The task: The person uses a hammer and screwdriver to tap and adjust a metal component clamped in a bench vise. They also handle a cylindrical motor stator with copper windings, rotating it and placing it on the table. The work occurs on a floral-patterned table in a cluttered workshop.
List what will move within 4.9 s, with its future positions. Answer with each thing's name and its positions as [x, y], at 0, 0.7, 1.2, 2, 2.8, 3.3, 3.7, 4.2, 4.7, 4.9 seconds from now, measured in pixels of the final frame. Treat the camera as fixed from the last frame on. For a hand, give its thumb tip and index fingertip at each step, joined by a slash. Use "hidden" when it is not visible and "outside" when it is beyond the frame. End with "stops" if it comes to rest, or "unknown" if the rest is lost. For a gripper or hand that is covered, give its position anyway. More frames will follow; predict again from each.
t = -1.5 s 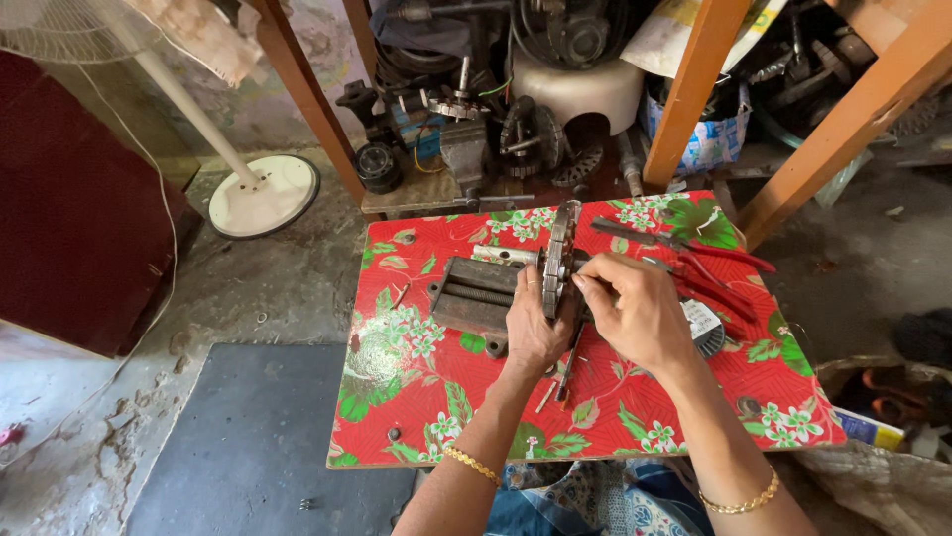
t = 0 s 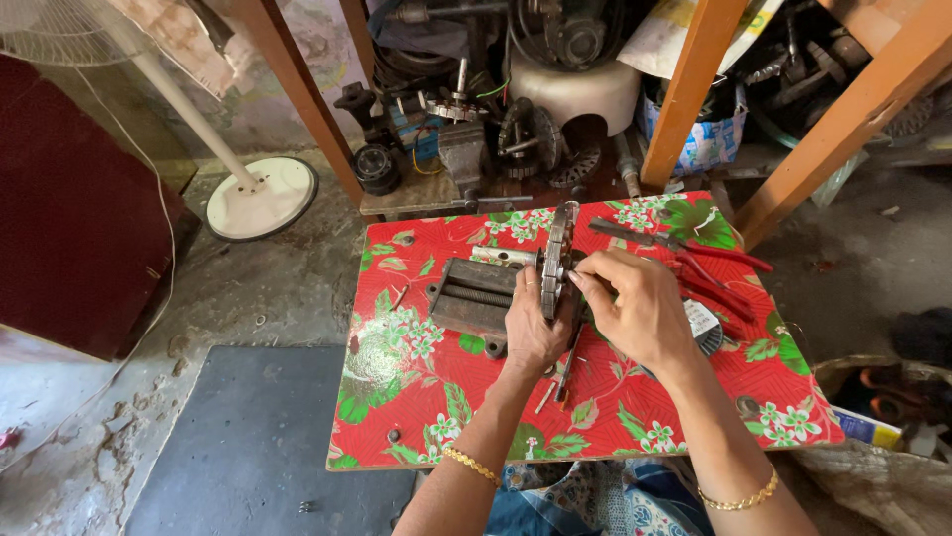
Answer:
right hand: [577, 276]/[584, 273] [645, 219]/[652, 221] [581, 273]/[588, 260] [585, 221]/[585, 219] [578, 282]/[580, 273] [546, 246]/[552, 251] [660, 243]/[666, 236] [577, 290]/[582, 289] [625, 227]/[635, 236] [623, 253]/[631, 260]

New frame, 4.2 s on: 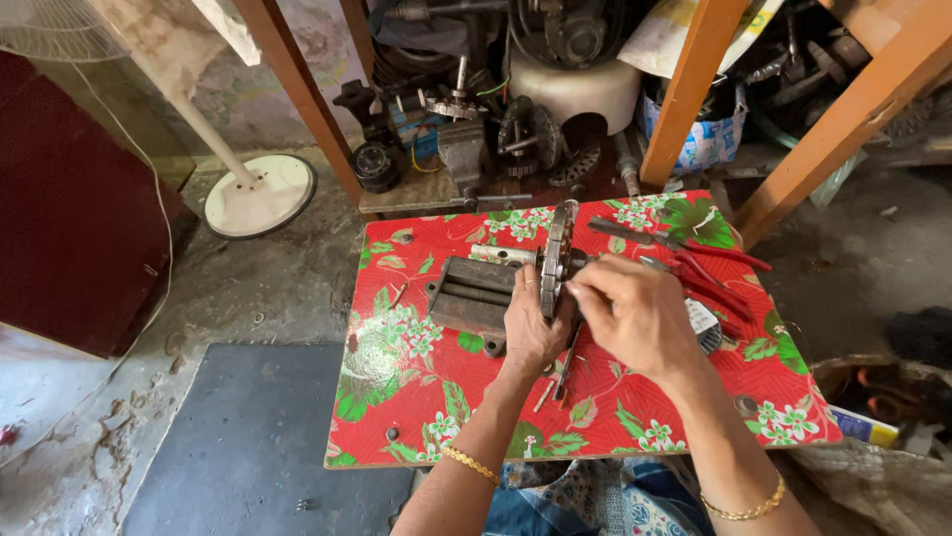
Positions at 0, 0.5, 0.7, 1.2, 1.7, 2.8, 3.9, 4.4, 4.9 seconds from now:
left hand: [568, 293]/[539, 275] [569, 294]/[536, 265] [569, 291]/[538, 267] [569, 293]/[538, 266] [570, 292]/[539, 269] [570, 292]/[535, 265] [575, 318]/[534, 282] [589, 279]/[537, 239] [569, 293]/[543, 253]
right hand: [575, 288]/[580, 286] [623, 224]/[633, 233] [621, 251]/[630, 258] [632, 227]/[643, 237] [623, 251]/[626, 230] [698, 214]/[702, 219] [649, 257]/[653, 262] stops

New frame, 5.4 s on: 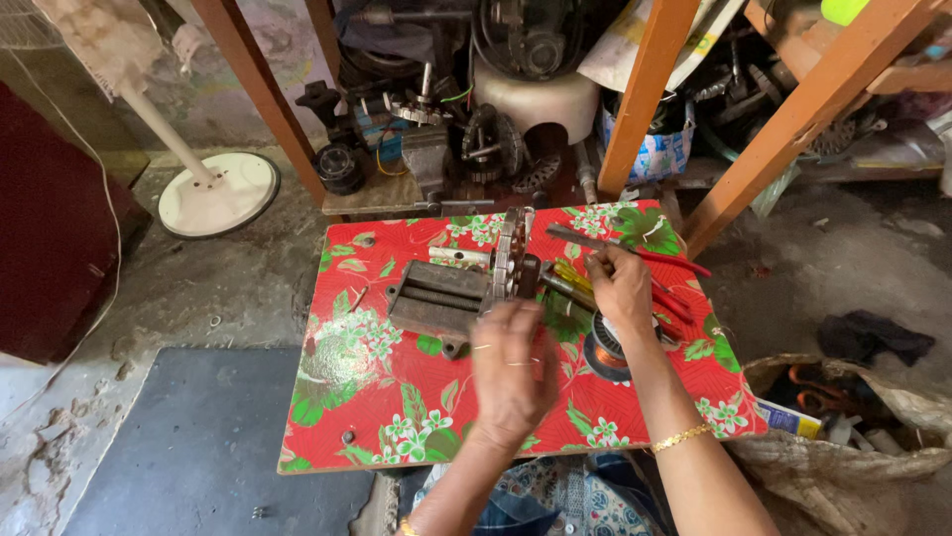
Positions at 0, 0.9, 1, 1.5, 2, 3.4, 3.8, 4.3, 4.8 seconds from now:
spool of copper wire: [610, 350] [593, 345] [572, 343] [540, 346] [564, 334] [522, 372] [505, 356] [559, 349] [600, 395]
left hand: [547, 335]/[536, 298] [546, 348]/[552, 348] [524, 352]/[529, 345] [492, 347]/[503, 331] [515, 351]/[503, 292] [510, 342]/[517, 298] [517, 326]/[525, 283] [529, 333]/[534, 267] [585, 411]/[583, 327]
right hand: [590, 258]/[596, 266] [643, 220]/[647, 215] [644, 224]/[645, 213] [582, 339]/[561, 297] [575, 369]/[574, 281] [555, 338]/[518, 256] [592, 366]/[558, 362] [567, 299]/[567, 309] [614, 332]/[617, 328]

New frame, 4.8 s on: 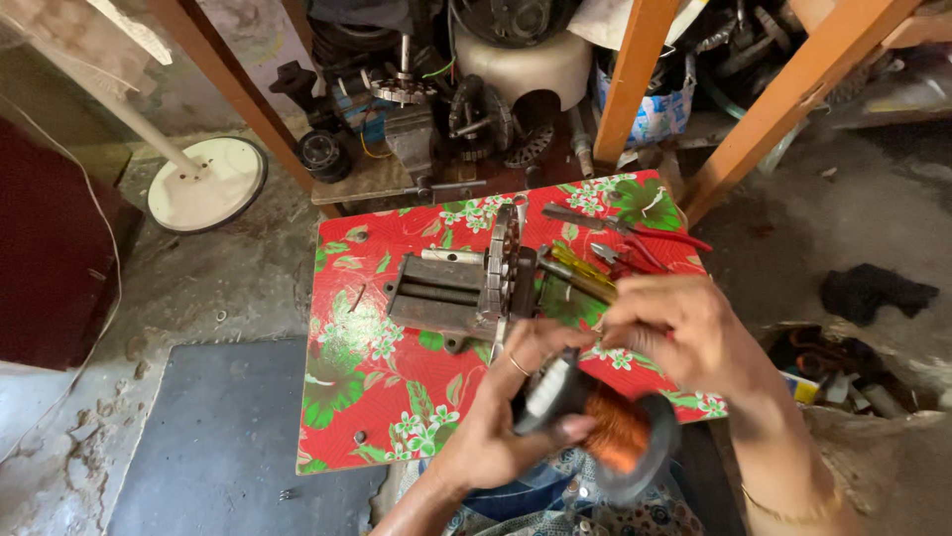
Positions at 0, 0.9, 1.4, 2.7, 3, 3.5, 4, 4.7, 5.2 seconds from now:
spool of copper wire: [598, 420] [496, 316] [488, 319] [503, 314] [486, 319] [479, 312] [528, 364] [513, 354] [525, 356]
left hand: [584, 433]/[579, 347] [509, 333]/[437, 286] [511, 335]/[451, 291] [509, 328]/[466, 279] [466, 327]/[421, 275] [487, 324]/[430, 277] [532, 383]/[506, 314] [456, 358]/[473, 276] [539, 375]/[519, 302]
right hand: [613, 342]/[616, 336] [559, 386]/[553, 386] [564, 375]/[561, 371] [564, 392]/[555, 382] [522, 381]/[511, 376] [534, 397]/[532, 391] [576, 328]/[580, 324] [553, 365]/[562, 314] [569, 365]/[571, 354]

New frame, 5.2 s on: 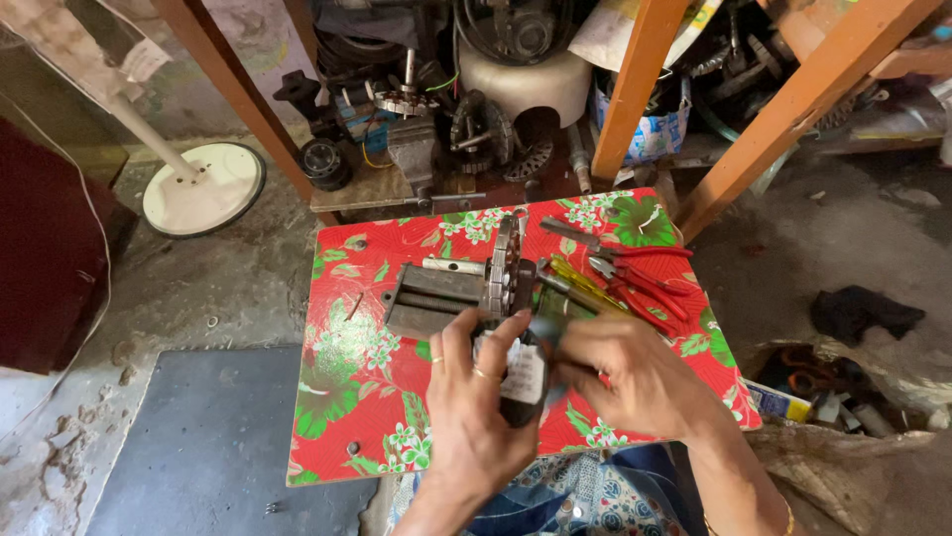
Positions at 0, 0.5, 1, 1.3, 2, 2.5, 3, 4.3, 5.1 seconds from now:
spool of copper wire: [521, 369] [512, 420] [521, 403] [500, 399] [459, 374] [470, 358] [474, 367] [458, 367] [499, 421]
long red-handled pliers: [637, 253] [637, 253] [637, 253] [590, 263] [593, 262] [600, 274] [589, 269] [606, 306] [596, 317]
left hand: [533, 389]/[516, 316] [474, 383]/[523, 342] [475, 360]/[535, 317] [464, 366]/[517, 313] [411, 328]/[469, 279] [422, 315]/[476, 271] [425, 324]/[482, 280] [403, 313]/[459, 264] [455, 378]/[516, 324]
right hand: [562, 378]/[564, 368] [564, 331]/[571, 330] [613, 198]/[601, 225] [568, 251]/[572, 256] [590, 276]/[596, 269] [620, 269]/[610, 270] [593, 279]/[606, 273] [599, 303]/[612, 306] [588, 355]/[577, 315]

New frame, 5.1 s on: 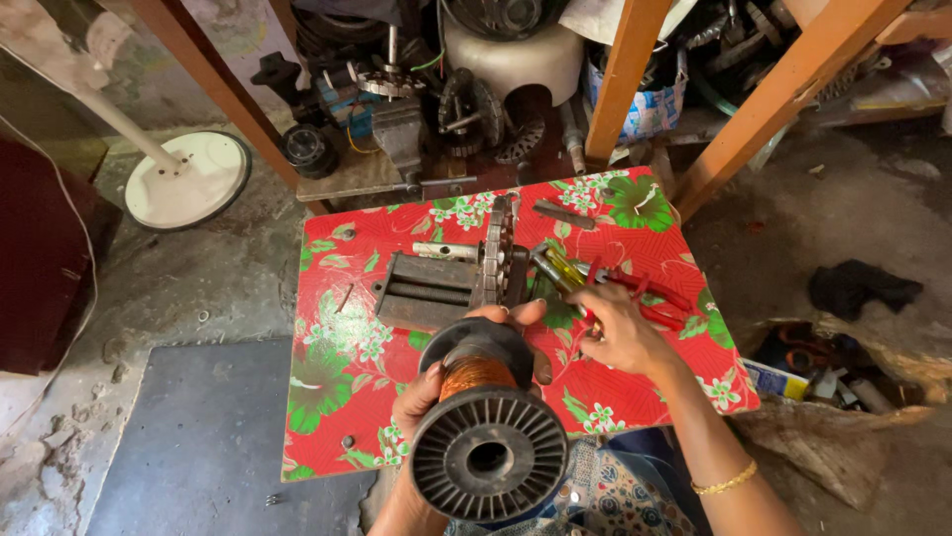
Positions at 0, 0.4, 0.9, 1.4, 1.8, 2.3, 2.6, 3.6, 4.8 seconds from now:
spool of copper wire: [483, 417] [525, 403] [552, 445] [543, 452] [515, 451] [554, 394] [550, 375] [556, 375] [476, 304]
long red-handled pliers: [589, 301] [575, 285] stops
left hand: [435, 375]/[500, 315] [483, 364]/[531, 327] [524, 402]/[555, 364] [518, 406]/[556, 382] [493, 405]/[525, 375] [570, 421]/[543, 352] [579, 394]/[535, 336] [571, 404]/[543, 336] [493, 351]/[470, 286]
right hand: [583, 339]/[571, 298] [597, 298]/[576, 259] [583, 330]/[518, 295] [528, 344]/[531, 341] [513, 367]/[519, 355] [510, 331]/[563, 325] [508, 328]/[542, 324] [589, 217]/[591, 227] [638, 260]/[636, 266]

